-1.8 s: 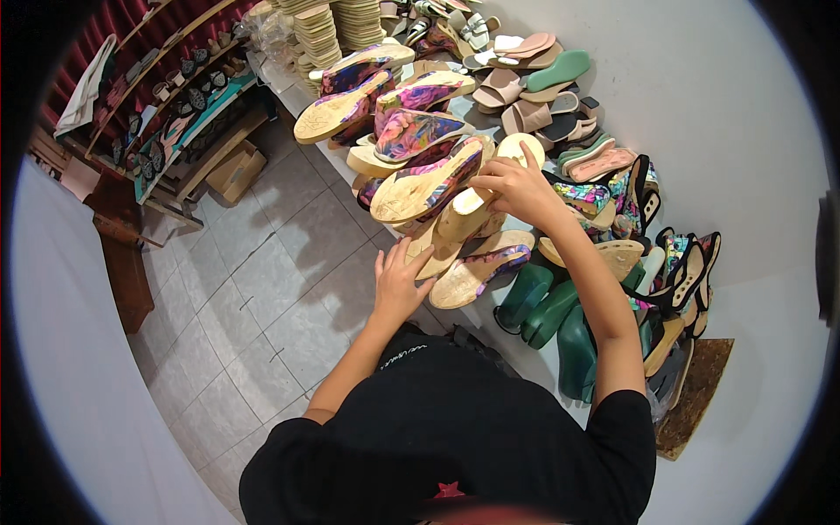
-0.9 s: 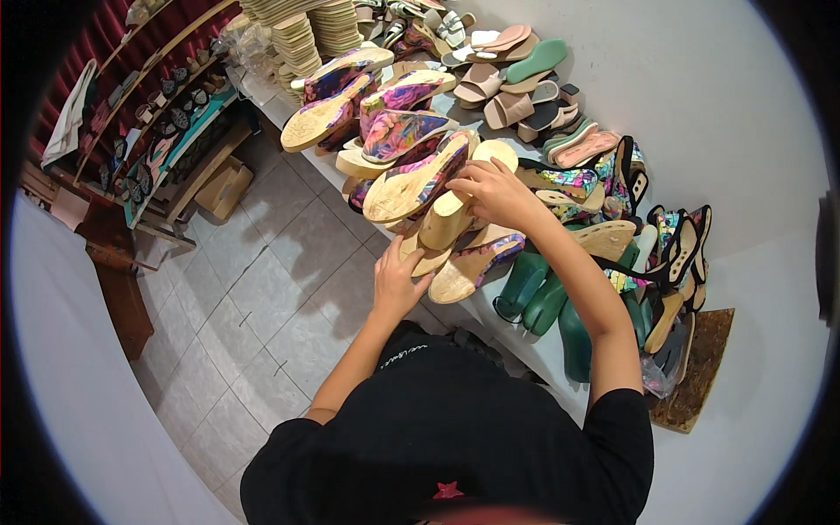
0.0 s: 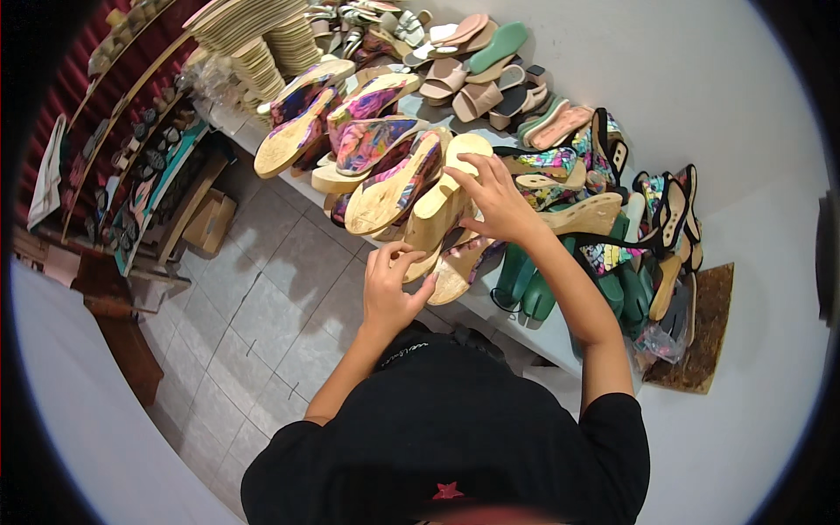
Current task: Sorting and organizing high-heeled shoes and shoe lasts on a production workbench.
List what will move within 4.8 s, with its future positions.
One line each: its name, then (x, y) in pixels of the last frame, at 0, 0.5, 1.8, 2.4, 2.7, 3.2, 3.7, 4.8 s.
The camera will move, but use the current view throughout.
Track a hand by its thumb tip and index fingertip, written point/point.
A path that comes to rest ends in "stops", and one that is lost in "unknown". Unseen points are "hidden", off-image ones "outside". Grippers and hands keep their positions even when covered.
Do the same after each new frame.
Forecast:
wooden wedge sole with four holes: (581, 215) (576, 216) (610, 240) (612, 253) (604, 252) (602, 248) (559, 246) (484, 245)
wooden wedge sole with four holes: (665, 282) (665, 282) (665, 282) (673, 280) (663, 276) (667, 281) (677, 279) (599, 235)
left hand: (431, 276)/(421, 255) (500, 279)/(497, 278) (606, 289)/(598, 252) (596, 303)/(591, 261) (585, 301)/(580, 256) (585, 287)/(573, 252) (543, 288)/(535, 245) (475, 295)/(458, 253)
right hand: (468, 220)/(450, 170) (587, 221)/(618, 199) (571, 283)/(596, 287) (658, 296)/(677, 294) (639, 290)/(664, 291) (660, 288)/(673, 302) (659, 294)/(665, 301) (597, 272)/(590, 248)

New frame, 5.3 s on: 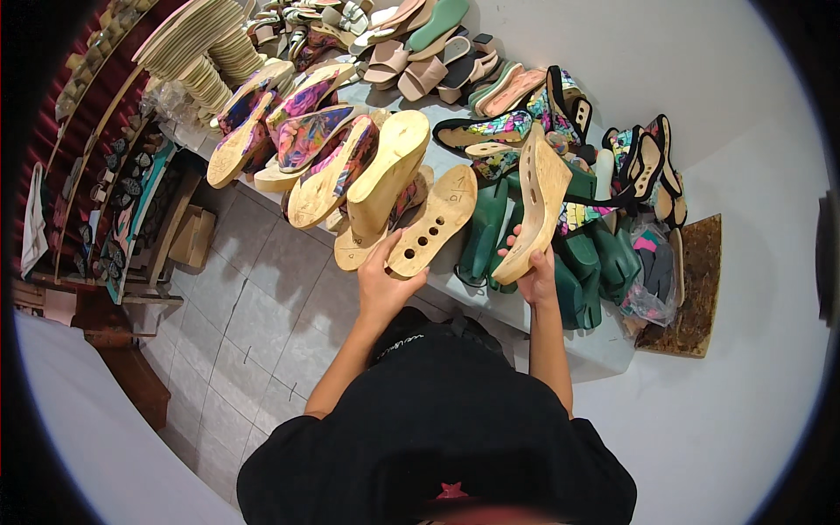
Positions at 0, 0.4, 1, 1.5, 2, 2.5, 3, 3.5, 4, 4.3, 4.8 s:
wooden wedge sole with four holes: (436, 220) (427, 221) (432, 221) (435, 225) (448, 230) (449, 232) (435, 227) (430, 224) (435, 207) stops
wooden wedge sole with four holes: (538, 203) (539, 214) (525, 218) (516, 211) (515, 218) (515, 218) (515, 218) (515, 218) (520, 221) (526, 223) (518, 222)
purple floral wedge sole: (420, 232) (420, 232) (420, 232) (420, 232) (412, 253) (413, 256) (406, 257) (403, 255) (453, 224) stops
left hand: (425, 272)/(401, 233) (414, 270)/(388, 232) (415, 274)/(390, 226) (371, 299)/(369, 303) (399, 287)/(405, 283) (404, 293)/(406, 274) (403, 292)/(410, 284) (405, 287)/(413, 281) (392, 295)/(392, 288) (379, 297)/(367, 293) (460, 315)/(460, 273)
right hand: (536, 249)/(530, 219) (533, 249)/(532, 226) (527, 241)/(515, 227) (495, 240)/(537, 221) (489, 224)/(466, 231) (483, 222)/(457, 221) (471, 217)/(448, 214) (463, 222)/(446, 217) (517, 203)/(552, 193) (515, 197)/(550, 175) (523, 178)/(551, 155)

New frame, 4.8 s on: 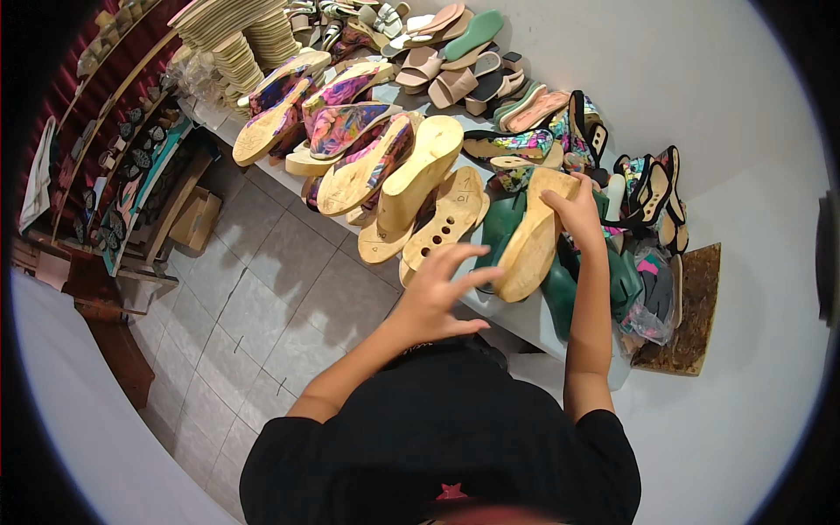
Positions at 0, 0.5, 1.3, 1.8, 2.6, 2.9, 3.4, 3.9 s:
wooden wedge sole with four holes: (535, 234) (440, 234) (428, 240) (427, 240) (410, 235) stops
flat tan insole: (679, 289) (679, 289) (679, 289) (679, 289) (679, 289) (679, 289) (673, 281) (691, 263)
left hand: (482, 314)/(490, 272) (447, 291)/(413, 256) (429, 291)/(395, 257) (428, 299)/(383, 255) (503, 308)/(502, 300) (576, 295)/(581, 291) (592, 310)/(595, 303) (549, 355)/(556, 342)
right hand: (545, 193)/(571, 174) (487, 196)/(490, 167) (457, 211)/(471, 172) (459, 213)/(479, 175) (563, 260)/(593, 245) (644, 315)/(664, 320) (672, 305)/(672, 301) (687, 302)/(692, 294)

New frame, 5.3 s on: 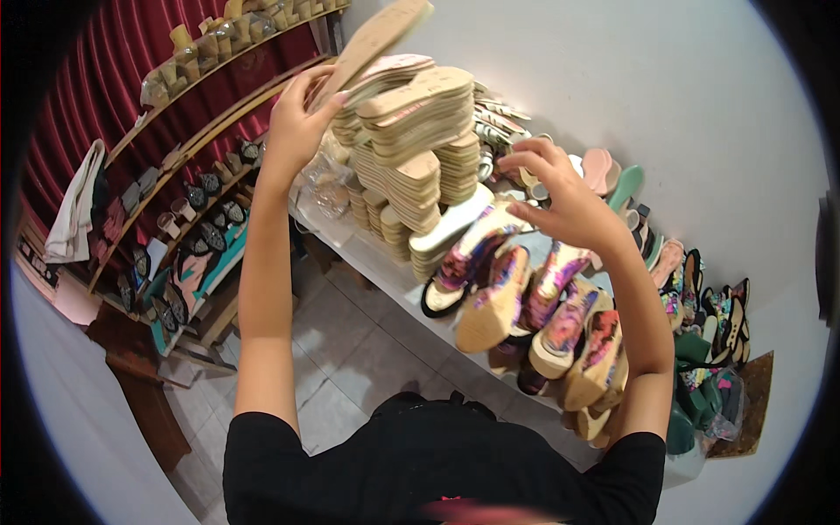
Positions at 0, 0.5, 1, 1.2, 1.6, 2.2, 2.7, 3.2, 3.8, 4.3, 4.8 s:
flat tan insole: (367, 50) (409, 67) (439, 70) (442, 75) (440, 79) (418, 89) stops
left hand: (342, 95)/(333, 72) (391, 89)/(381, 64) (427, 91)/(409, 75) (427, 98)/(413, 79) (424, 109)/(415, 83) (419, 98)/(400, 59) (355, 90)/(353, 41) (538, 318)/(553, 331) (608, 381)/(614, 385) (626, 406)/(628, 412) (681, 455)/(679, 452)
right hand: (516, 208)/(504, 165) (466, 70)/(483, 51) (458, 63)/(487, 60) (459, 70)/(484, 67) (463, 77)/(483, 72) (466, 68)/(496, 67) (593, 155)/(612, 145) (698, 374)/(705, 355) (646, 418)/(643, 412) (647, 413)/(643, 408) (676, 423)/(677, 418)

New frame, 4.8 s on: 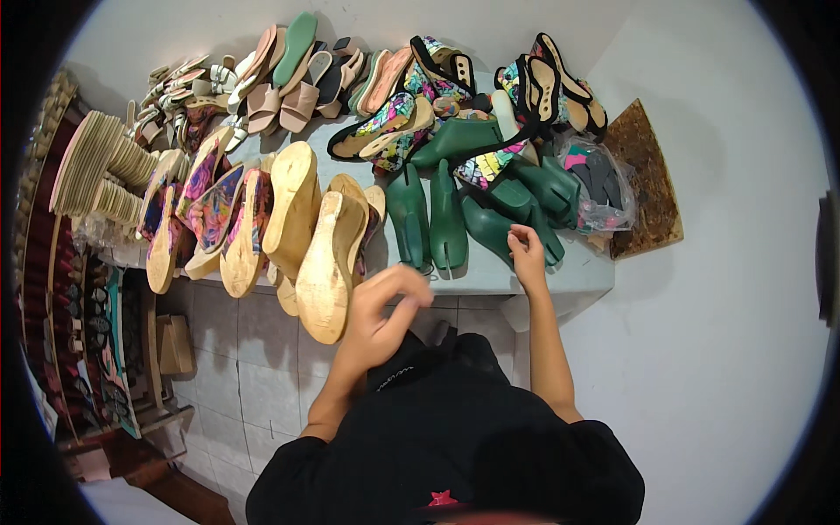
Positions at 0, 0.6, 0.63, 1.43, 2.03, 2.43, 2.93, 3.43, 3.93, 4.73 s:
multicolored wedge with black trim: (490, 165) (490, 165) (490, 165) (501, 142) (507, 86) (504, 81) (487, 84) stops
multicolored wedge with bare wooden top: (398, 138) (398, 138) (398, 138) (398, 138) (400, 114) (406, 65) (424, 97) stops
small round patterned heel: hidden hidden hidden hidden hidden (406, 126) (389, 142) (376, 154) (357, 154) (391, 173)
left hand: (421, 303)/(422, 298) (429, 258)/(396, 231) (428, 259)/(396, 231) (410, 163)/(366, 147) (388, 128)/(365, 124) (394, 83)/(370, 87) (404, 140)/(368, 116) (392, 163)/(370, 162) (368, 153)/(358, 151) (429, 246)/(404, 208)
right hand: (507, 237)/(510, 228) (459, 193)/(463, 179) (460, 190)/(465, 178) (518, 159)/(525, 138) (524, 101)/(527, 107) (515, 65)/(502, 75) (453, 138)/(451, 119) (471, 120)/(470, 114) (477, 159)/(470, 135) (479, 160)/(480, 141)

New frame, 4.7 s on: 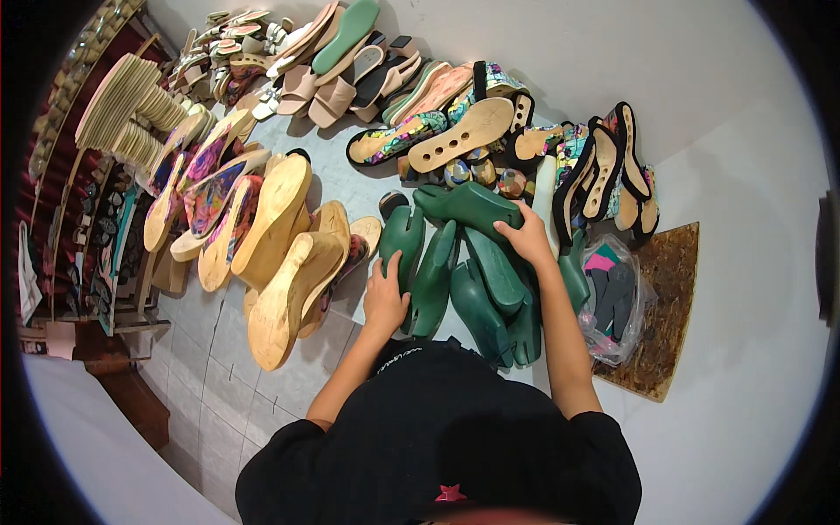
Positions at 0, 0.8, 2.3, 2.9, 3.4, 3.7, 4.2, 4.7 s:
green plastic shoe last: (470, 206) (468, 203) (417, 268) (412, 275) (413, 274) (410, 277) (405, 283) (405, 283)
green plastic shoe last: (400, 247) (397, 256) (374, 272) (347, 293) stops
left hand: (408, 296)/(395, 252) (388, 298)/(373, 264) (394, 289)/(380, 261) (389, 290)/(384, 260) (390, 290)/(384, 258) (388, 293)/(383, 264) (390, 350)/(376, 293) (393, 341)/(378, 290)
right hand: (494, 227)/(505, 205) (491, 224)/(517, 196) (413, 306)/(413, 296) (410, 329)/(394, 303) (405, 336)/(392, 299) (392, 342)/(395, 299) (429, 295)/(449, 263) (454, 231)/(452, 213)

